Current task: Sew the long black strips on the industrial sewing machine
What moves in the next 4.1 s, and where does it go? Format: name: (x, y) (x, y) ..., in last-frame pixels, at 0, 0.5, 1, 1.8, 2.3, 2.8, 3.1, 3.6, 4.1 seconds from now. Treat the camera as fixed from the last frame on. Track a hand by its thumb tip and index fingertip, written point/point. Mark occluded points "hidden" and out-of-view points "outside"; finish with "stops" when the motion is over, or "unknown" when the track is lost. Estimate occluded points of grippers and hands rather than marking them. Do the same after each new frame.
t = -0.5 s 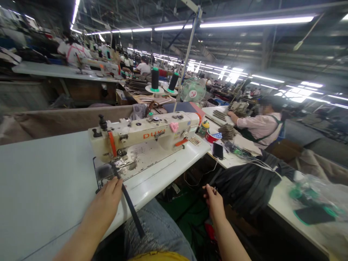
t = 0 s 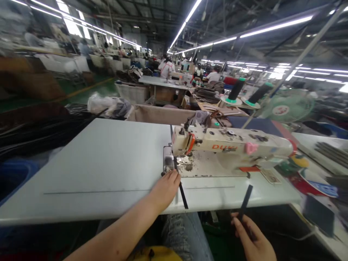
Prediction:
long black strip: (178, 178) (174, 158) (173, 147) (172, 136) (172, 135) (173, 136) (172, 136) (171, 135) (153, 139)
long black strip: (241, 214) (209, 198) (200, 197) (194, 194) (186, 191) (178, 180) (178, 177) (177, 172) (176, 166)
red thread snips: (249, 232) (218, 210) (208, 205) (201, 202) (194, 200) (183, 189) (182, 185) (184, 183) (176, 180)
left hand: (175, 182)/(180, 175) (177, 183)/(180, 176) (174, 182)/(178, 175) (171, 173)/(176, 166) (170, 158)/(173, 154) (175, 152)/(175, 144) (172, 151)/(176, 148) (171, 148)/(172, 148) (159, 149)/(157, 152)
right hand: (234, 219)/(234, 216) (207, 203)/(205, 198) (198, 198)/(196, 193) (193, 195)/(190, 191) (187, 192)/(186, 182) (180, 186)/(178, 176) (180, 183)/(177, 175) (180, 179)/(179, 171) (169, 177)/(169, 178)

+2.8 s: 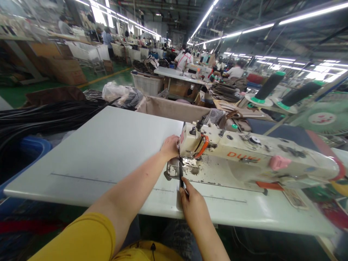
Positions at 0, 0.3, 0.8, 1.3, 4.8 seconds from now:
long black strip: (182, 133) (181, 132) (180, 131) (160, 133) hidden
long black strip: (182, 181) (181, 176) (181, 171) (178, 168) (152, 156)
red thread snips: (186, 192) (185, 188) (187, 186) (179, 183) hidden
left hand: (181, 150)/(183, 141) (179, 149)/(183, 146) (178, 146)/(179, 146) (165, 146)/(162, 148) unknown
right hand: (183, 188)/(182, 177) (183, 186)/(181, 176) (184, 181)/(183, 172) (172, 179)/(171, 179) unknown

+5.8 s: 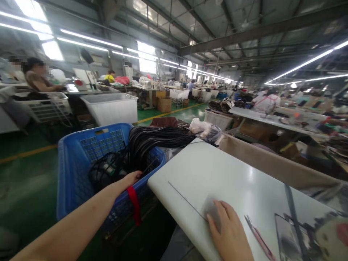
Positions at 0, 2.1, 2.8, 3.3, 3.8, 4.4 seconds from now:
long black strip: (190, 144) (182, 145) (182, 145) (180, 149) (178, 149) (179, 146)
bundle of long black strips: (152, 139) (156, 139) (161, 142) (158, 141) (156, 143) (155, 142)
left hand: (142, 178)/(142, 176) (137, 128)/(134, 129) (148, 136)/(145, 137) (150, 153)/(151, 150) (158, 161)/(158, 157) (157, 160)/(157, 159)
right hand: (211, 214)/(213, 201) (159, 164)/(161, 155) (161, 161)/(163, 156) (169, 158)/(169, 153) (169, 158)/(169, 151) (168, 155)/(165, 152)

